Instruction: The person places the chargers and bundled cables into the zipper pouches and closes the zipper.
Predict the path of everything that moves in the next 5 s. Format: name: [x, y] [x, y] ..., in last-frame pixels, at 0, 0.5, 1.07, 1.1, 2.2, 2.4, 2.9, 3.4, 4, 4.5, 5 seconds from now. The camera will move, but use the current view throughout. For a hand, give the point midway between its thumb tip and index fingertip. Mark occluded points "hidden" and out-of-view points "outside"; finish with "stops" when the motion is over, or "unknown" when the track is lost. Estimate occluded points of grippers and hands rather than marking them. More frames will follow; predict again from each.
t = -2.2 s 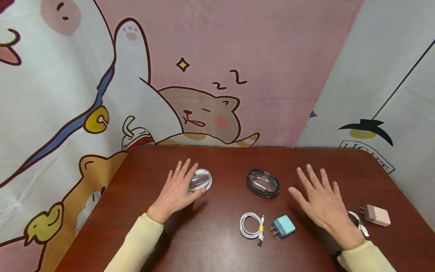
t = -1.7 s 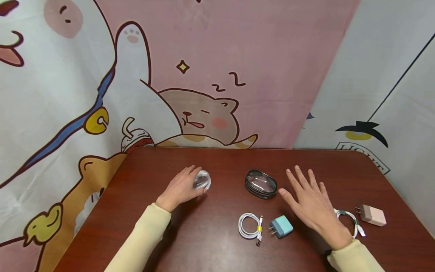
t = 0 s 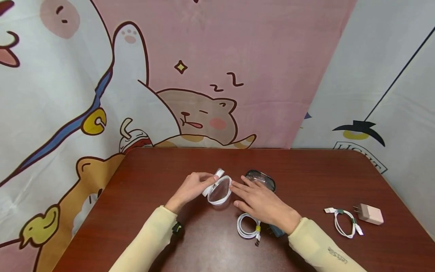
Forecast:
white-rimmed clear zipper pouch: [218, 189] [221, 191] [218, 193] [218, 193] [220, 195] [221, 195] [222, 198] [222, 199] [225, 201] [226, 203] [229, 205]
coiled white cable with yellow tie: [249, 227] [249, 227] [249, 227] [249, 227] [246, 225] [243, 220] [235, 200] [232, 193] [231, 198] [231, 202] [231, 204]
left hand: [221, 177] [219, 179] [220, 182] [220, 182] [221, 184] [222, 184] [223, 185] [224, 187] [224, 187] [223, 189] [223, 191]
right hand: [237, 196] [240, 199] [242, 207] [243, 208] [254, 214] [253, 209] [250, 192] [245, 187] [241, 190] [240, 194] [243, 198]

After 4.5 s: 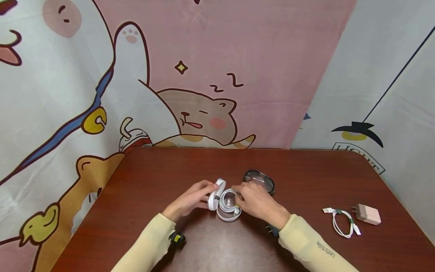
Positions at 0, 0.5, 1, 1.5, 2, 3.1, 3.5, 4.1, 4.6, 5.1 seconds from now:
right hand: [239, 194] [242, 197] [246, 198] [246, 202] [250, 203] [242, 201] [249, 198] [271, 200] [276, 222] [280, 223]

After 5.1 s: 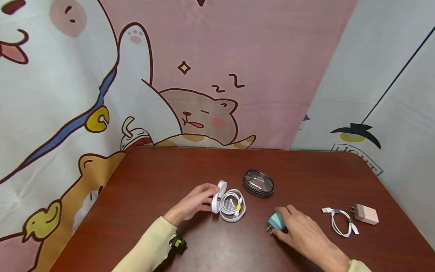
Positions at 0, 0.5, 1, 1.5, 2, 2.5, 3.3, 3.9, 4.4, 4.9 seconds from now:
teal wall charger: [277, 221] [259, 205] [243, 200] [233, 202] [231, 201] [231, 201] [231, 202] [231, 201] [233, 203] [232, 206]
left hand: [225, 191] [225, 191] [225, 191] [225, 191] [225, 191] [225, 190] [222, 191] [232, 207] [237, 208] [237, 209]
right hand: [280, 221] [264, 207] [248, 203] [237, 205] [236, 204] [236, 205] [261, 196] [266, 197] [265, 197] [260, 199]

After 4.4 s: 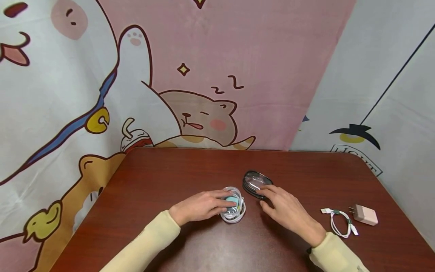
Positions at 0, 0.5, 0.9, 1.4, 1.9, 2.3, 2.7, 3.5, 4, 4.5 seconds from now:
left hand: [236, 208] [236, 210] [240, 213] [242, 207] [241, 200] [240, 200] [241, 204] [242, 209] [242, 214] [241, 216]
right hand: [264, 198] [259, 200] [261, 200] [255, 209] [248, 219] [248, 216] [251, 215] [258, 213] [259, 211] [255, 216]

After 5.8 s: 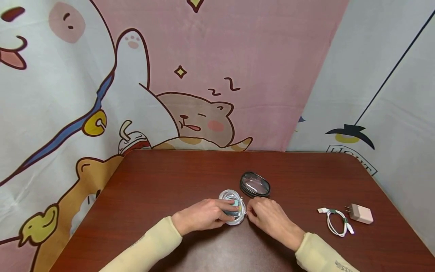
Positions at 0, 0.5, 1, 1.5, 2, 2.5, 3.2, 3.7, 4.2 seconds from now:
right hand: [255, 214] [250, 218] [248, 219] [250, 217] [253, 215] [254, 210] [249, 216] [249, 216] [249, 212]

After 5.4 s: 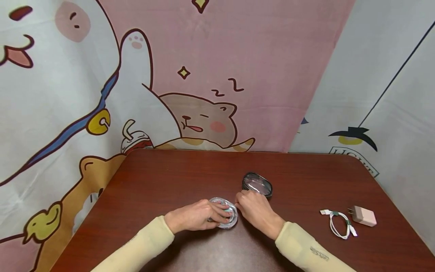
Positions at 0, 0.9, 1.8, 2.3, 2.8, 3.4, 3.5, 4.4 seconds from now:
white-rimmed clear zipper pouch: [223, 213] [222, 206] [209, 185] [206, 182] stops
black-rimmed clear zipper pouch: [258, 185] [258, 185] [258, 185] [258, 185] [257, 187] [250, 193] [248, 196] [241, 208]
left hand: [230, 225] [229, 217] [217, 193] [214, 188] [226, 186] [230, 190] [231, 191] [241, 211]
right hand: [242, 204] [256, 198] [282, 197] [279, 196] [266, 189] [259, 197] [258, 199] [252, 211]

